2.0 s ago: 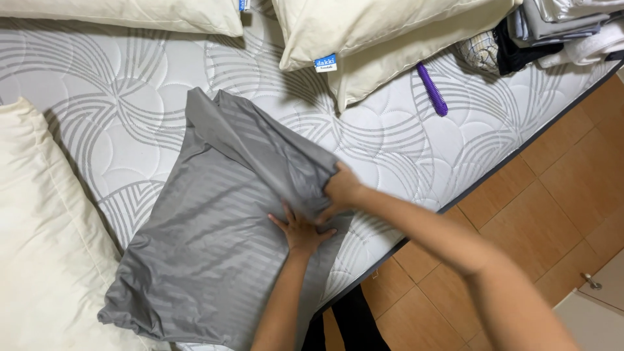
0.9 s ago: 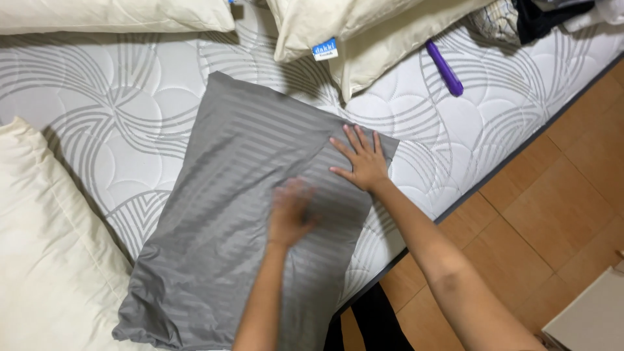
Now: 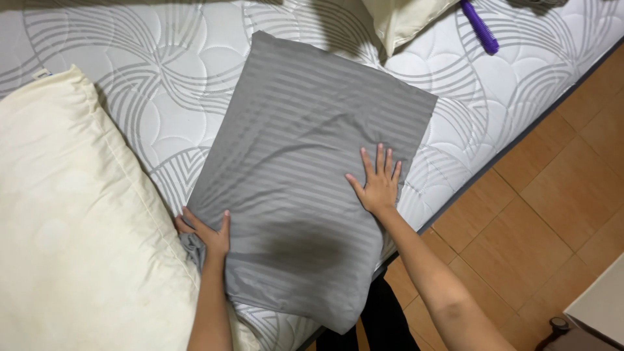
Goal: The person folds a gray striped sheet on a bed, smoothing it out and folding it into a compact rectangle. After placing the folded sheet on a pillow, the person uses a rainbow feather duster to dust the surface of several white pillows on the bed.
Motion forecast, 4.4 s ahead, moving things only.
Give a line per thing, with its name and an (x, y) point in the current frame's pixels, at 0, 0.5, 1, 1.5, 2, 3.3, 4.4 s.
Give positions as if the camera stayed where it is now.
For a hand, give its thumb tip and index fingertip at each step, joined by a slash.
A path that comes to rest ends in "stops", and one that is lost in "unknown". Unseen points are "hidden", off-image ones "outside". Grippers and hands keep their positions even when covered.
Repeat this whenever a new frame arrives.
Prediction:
gray striped sheet: (307, 180) (303, 179) (351, 176) (380, 143) (378, 145) (343, 131) (480, 204)
left hand: (228, 213)/(182, 206) (226, 195)/(202, 198) (291, 123)/(281, 118) (369, 124)/(372, 97) (315, 176)/(300, 148) (358, 269)/(348, 212) (486, 63)/(513, 25)
right hand: (346, 176)/(363, 148) (391, 135)/(410, 132) (466, 135)/(457, 133) (450, 130)/(461, 111) (404, 196)/(426, 181) (383, 215)/(373, 208) (516, 276)/(527, 246)

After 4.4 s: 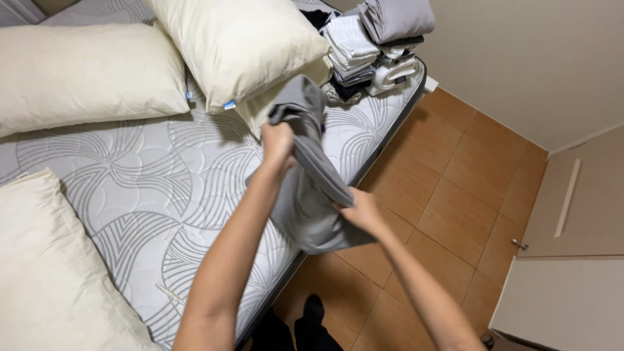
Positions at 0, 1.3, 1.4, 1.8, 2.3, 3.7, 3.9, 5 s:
gray striped sheet: (307, 175) (214, 160) (232, 191) (264, 210) (255, 188) (253, 183) (248, 188) (256, 184)
left hand: (285, 126)/(290, 114) (131, 223)/(132, 207) (162, 259)/(162, 249) (219, 316)/(226, 316) (181, 209)/(196, 209) (259, 191)/(246, 177) (252, 185)/(237, 166) (203, 217)/(189, 220)
right hand: (334, 204)/(337, 192) (325, 136)/(303, 136) (331, 198)/(307, 197) (340, 255)/(328, 253) (317, 158)/(320, 154) (261, 192)/(251, 177) (256, 180)/(255, 157) (246, 205)/(255, 185)

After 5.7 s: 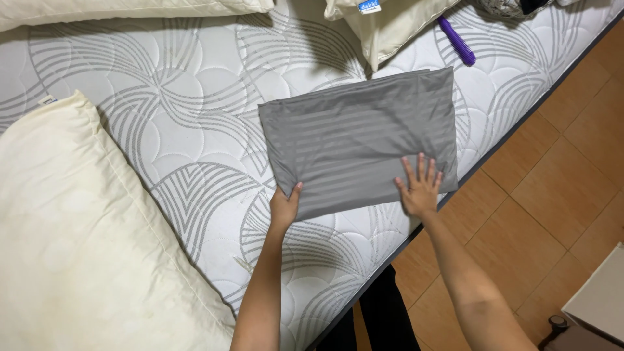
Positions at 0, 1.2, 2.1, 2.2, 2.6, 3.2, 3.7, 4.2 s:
gray striped sheet: (363, 141) (395, 127) (402, 141) (403, 140) (391, 140) (402, 138) (397, 146) (385, 139)
left hand: (301, 183)/(290, 179) (423, 198)/(416, 176) (431, 179)/(418, 140) (433, 182)/(417, 139) (441, 193)/(428, 135) (447, 200)/(437, 148) (394, 155)/(388, 129) (374, 131)/(338, 113)
right hand: (396, 179)/(407, 156) (383, 125)/(386, 111) (438, 124)/(427, 133) (439, 140)/(430, 140) (417, 138)/(405, 144) (410, 109)/(434, 84) (392, 123)/(391, 99) (393, 131)/(411, 104)

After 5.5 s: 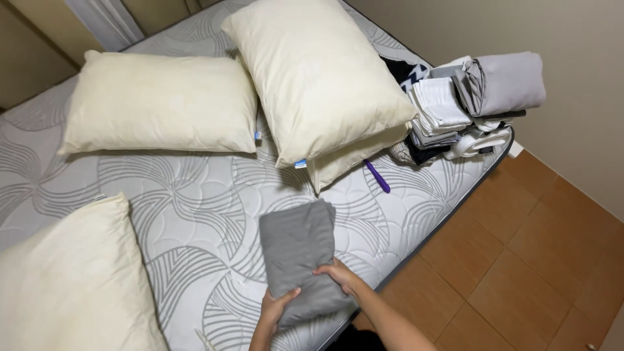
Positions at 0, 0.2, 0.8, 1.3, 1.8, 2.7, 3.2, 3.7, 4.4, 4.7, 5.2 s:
gray striped sheet: (302, 261) (275, 244) (339, 69) (329, 96) (327, 92) (381, 91) (328, 133) (290, 163) (321, 92) stops
cream white pillow: (314, 73) (314, 73) (314, 73) (314, 73) (314, 73) (316, 63) (251, 86) (169, 167) stops
cream white pillow: (351, 158) (351, 158) (351, 158) (351, 158) (351, 158) (351, 158) (351, 158) (351, 158) (351, 158) (351, 158) (329, 98)
rainbow feather duster: (377, 176) (377, 176) (377, 176) (377, 176) (377, 176) (377, 176) (377, 176) (377, 176) (377, 176) (363, 164) (360, 164)
left hand: (301, 291)/(286, 280) (281, 284)/(263, 270) (327, 167)/(317, 163) (323, 167)/(321, 164) (335, 168)/(331, 166) (327, 129)/(318, 141) (290, 154)/(274, 147) (268, 238)/(262, 241) (317, 191)/(317, 190) (325, 193)/(321, 193) (325, 151)/(320, 150)
right hand: (315, 271)/(318, 258) (300, 259)/(297, 242) (377, 96)/(360, 91) (353, 109)/(360, 107) (347, 101)/(338, 107) (401, 106)/(394, 102) (339, 139)/(327, 142) (307, 162)/(303, 164) (368, 139)/(371, 142) (357, 174)/(361, 165) (352, 168)/(357, 169)

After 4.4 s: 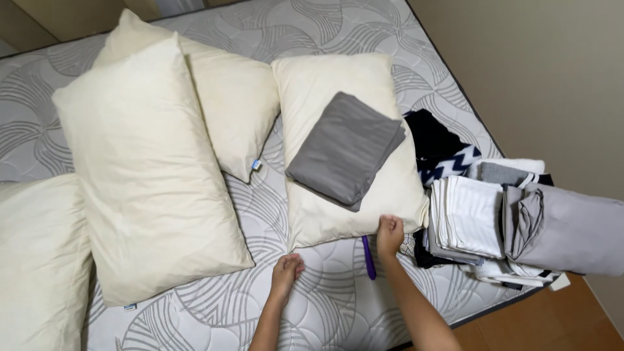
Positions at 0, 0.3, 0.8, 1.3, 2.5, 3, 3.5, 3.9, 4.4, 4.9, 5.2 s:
cream white pillow: (151, 175) (151, 175) (151, 175) (151, 175) (151, 175) (151, 175) (151, 175) (151, 175) (151, 175) (121, 184) (117, 159)
cream white pillow: (346, 151) (346, 151) (351, 153) (344, 152) (333, 138) stops
rainbow feather duster: (369, 256) (366, 243) (360, 244) (286, 210) (74, 344) (115, 302) (170, 239) (348, 114) (182, 232) (240, 242) (287, 240)
left hand: (297, 259)/(299, 256) (308, 260)/(306, 255) (318, 222)/(317, 214) (327, 228)/(320, 221) outside/(195, 350) outside (157, 340)/(173, 333) (136, 343)/(147, 336) (151, 316)/(162, 312) (114, 269)/(148, 262) (118, 248)/(136, 239)
right hand: (384, 215)/(387, 218) (359, 245)/(368, 234) (354, 238)/(361, 239) (321, 296)/(327, 297) outside outside (234, 341)/(231, 333) (287, 231)/(289, 231) (235, 297)/(235, 281) (265, 336)/(261, 326) outside

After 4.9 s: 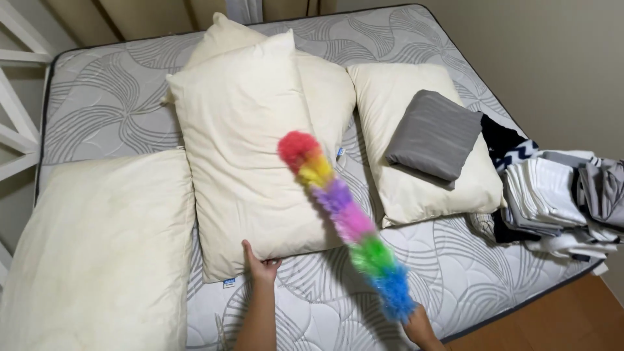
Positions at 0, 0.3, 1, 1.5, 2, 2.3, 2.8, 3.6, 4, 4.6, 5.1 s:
cream white pillow: (253, 161) (252, 137) (297, 278) (299, 284) (295, 290) stops
rainbow feather duster: (353, 226) (392, 229) (455, 289) (432, 282) (309, 289) (418, 334) (285, 281) (290, 269) (349, 273) (389, 266) (408, 270)
left hand: (246, 241)/(260, 240) (250, 221)/(259, 215) outside outside outside outside outside outside outside outside outside
right hand: (400, 309)/(392, 301) (415, 337)/(414, 335) outside outside outside outside outside outside outside outside outside

